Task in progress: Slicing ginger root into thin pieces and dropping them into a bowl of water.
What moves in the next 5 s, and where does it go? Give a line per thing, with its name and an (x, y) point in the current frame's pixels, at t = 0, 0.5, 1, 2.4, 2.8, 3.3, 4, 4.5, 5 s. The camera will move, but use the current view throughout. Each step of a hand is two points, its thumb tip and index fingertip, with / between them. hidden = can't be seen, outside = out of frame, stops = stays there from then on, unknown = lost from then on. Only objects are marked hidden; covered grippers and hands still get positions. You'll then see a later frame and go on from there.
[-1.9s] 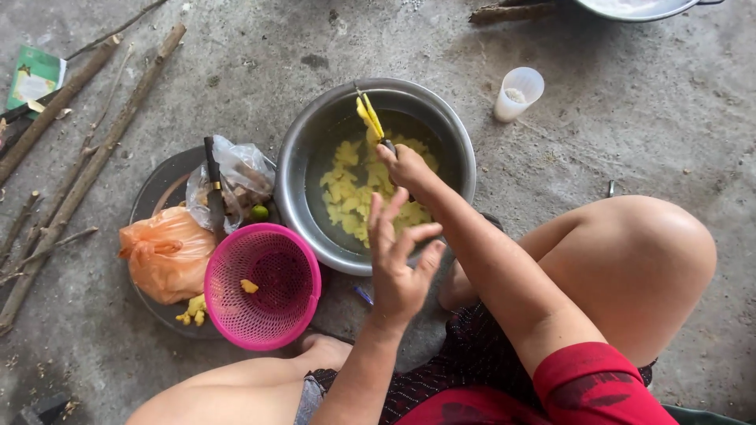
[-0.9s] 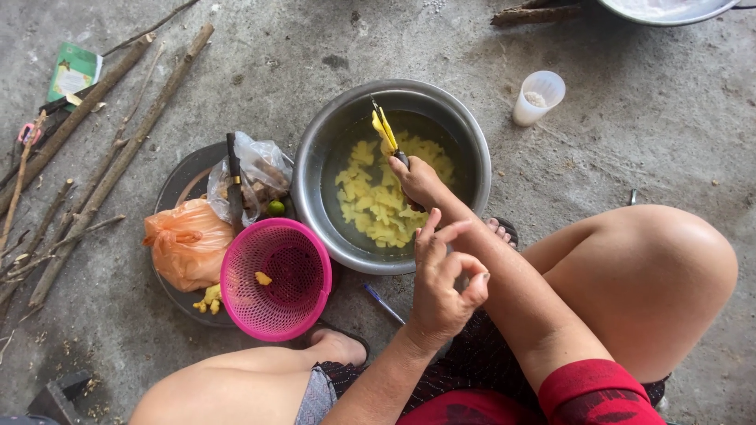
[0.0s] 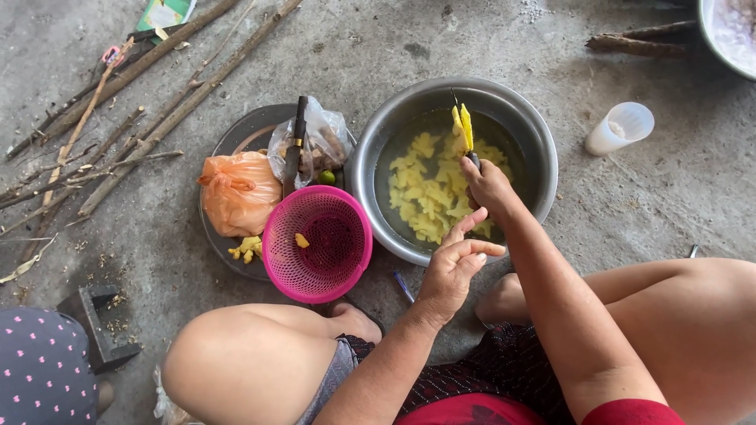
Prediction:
black-handled slotted slicing knife: (467, 138) (456, 151) (442, 159) (424, 199) (424, 198) (426, 204) (425, 205) (430, 197) (428, 194)
peeled yellow ginger chunk: (462, 125) (450, 135) (435, 146) (413, 215) (415, 216) (415, 218) (419, 222) (420, 208) (419, 207)
left hand: (486, 257)/(503, 250) outside (393, 269)/(406, 211) (407, 180)/(423, 181) (404, 184)/(419, 180) (394, 185)/(411, 173) (399, 197)/(417, 184) (392, 185)/(408, 183) (403, 185)/(409, 177)
right hand: (463, 159)/(467, 179) (455, 166)/(457, 186) (435, 187)/(447, 198) (457, 252)/(466, 239) (457, 251)/(465, 240) (459, 262)/(466, 244) (455, 258)/(462, 242) (454, 248)/(461, 234) (457, 247)/(465, 232)

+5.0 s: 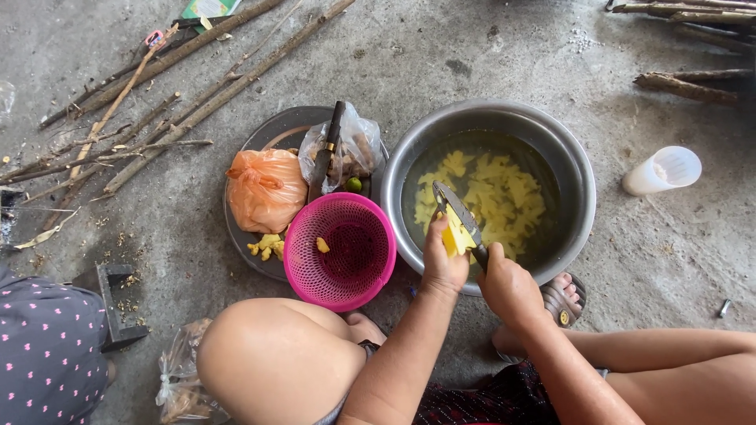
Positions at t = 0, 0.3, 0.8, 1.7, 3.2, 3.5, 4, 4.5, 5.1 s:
black-handled slotted slicing knife: (462, 218) (461, 221) (456, 227) (465, 225) (460, 233) (465, 235) (469, 230) (468, 234) (463, 235)
left hand: (442, 210)/(446, 201) (437, 209)/(441, 198) (419, 206)/(435, 203) (438, 228)/(439, 212) (430, 234)/(430, 221) (435, 232)/(437, 222) (443, 235)/(451, 227) (446, 245)/(449, 238) (440, 248)/(443, 238)

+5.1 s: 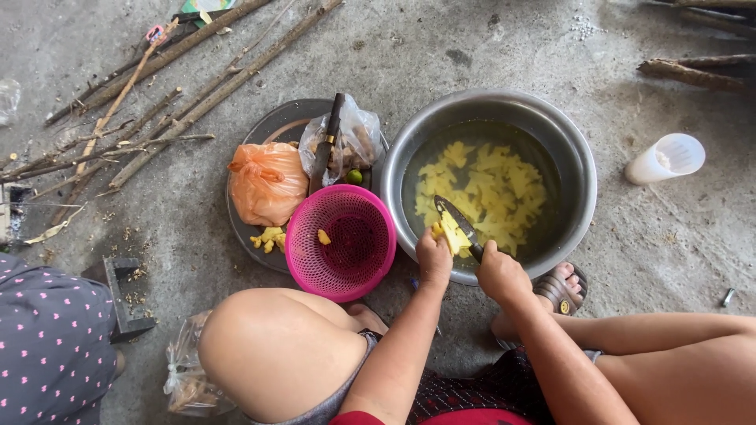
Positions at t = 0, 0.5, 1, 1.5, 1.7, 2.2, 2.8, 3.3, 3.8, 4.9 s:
black-handled slotted slicing knife: (462, 226) (453, 232) (458, 235) (480, 224) (521, 202) (594, 214) (514, 268) (484, 277) (496, 245) (465, 256)
peeled yellow ginger chunk: (451, 233) (434, 231) (437, 231) (429, 225) (430, 211) (429, 219) (401, 207) (409, 220) (444, 220) (447, 226)
left hand: (439, 238)/(442, 228) (430, 235)/(432, 227) (431, 234)/(432, 225) (422, 220)/(420, 218) (426, 213)/(419, 204) (373, 210)/(431, 192) (379, 202)/(397, 177) (384, 190)/(403, 206) (417, 201)/(427, 203) (434, 206)/(441, 207)
right hand: (483, 268)/(490, 259) (481, 271)/(485, 263) (483, 272)/(489, 263) (494, 263)/(507, 253) (513, 240)/(521, 224) (515, 253)/(512, 252) (488, 318)/(488, 319) (471, 323)/(476, 321) (499, 300)/(509, 280) (482, 297)/(502, 294)

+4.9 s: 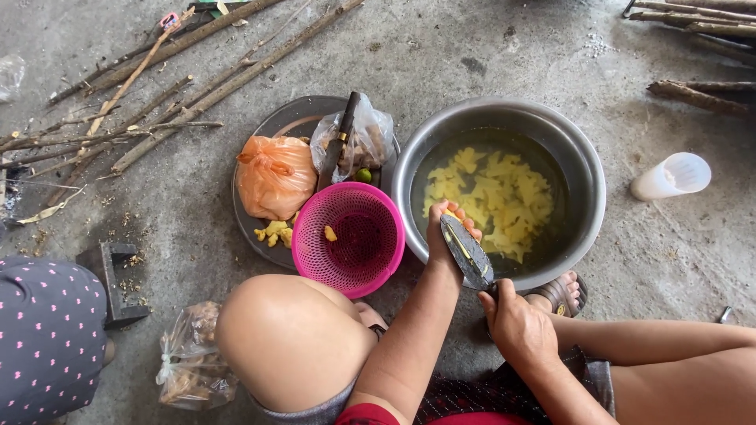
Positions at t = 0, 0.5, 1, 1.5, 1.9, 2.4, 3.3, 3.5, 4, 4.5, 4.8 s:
peeled yellow ginger chunk: (455, 224) (460, 229) (457, 233) (439, 226) (454, 224) (458, 225) (456, 231) (462, 232) (462, 236) (452, 232) (465, 236)
left hand: (444, 204)/(450, 205) (443, 206)/(450, 209) (450, 218)/(457, 218) (431, 210)/(438, 208) (437, 202)/(449, 193) (444, 201)/(455, 198) (437, 208)/(448, 206) (444, 209)/(455, 210) (449, 214)/(456, 214) (443, 210)/(451, 214) (448, 213)/(463, 216)
right hand: (485, 296)/(505, 296) (484, 297)/(506, 301) (482, 295)/(501, 299) (484, 303)/(497, 283) (482, 298)/(500, 294) (480, 297)/(502, 297) (479, 299)/(501, 299) (479, 296)/(502, 291) (476, 294)/(499, 295) (477, 298)/(497, 301) (476, 293)/(499, 295)

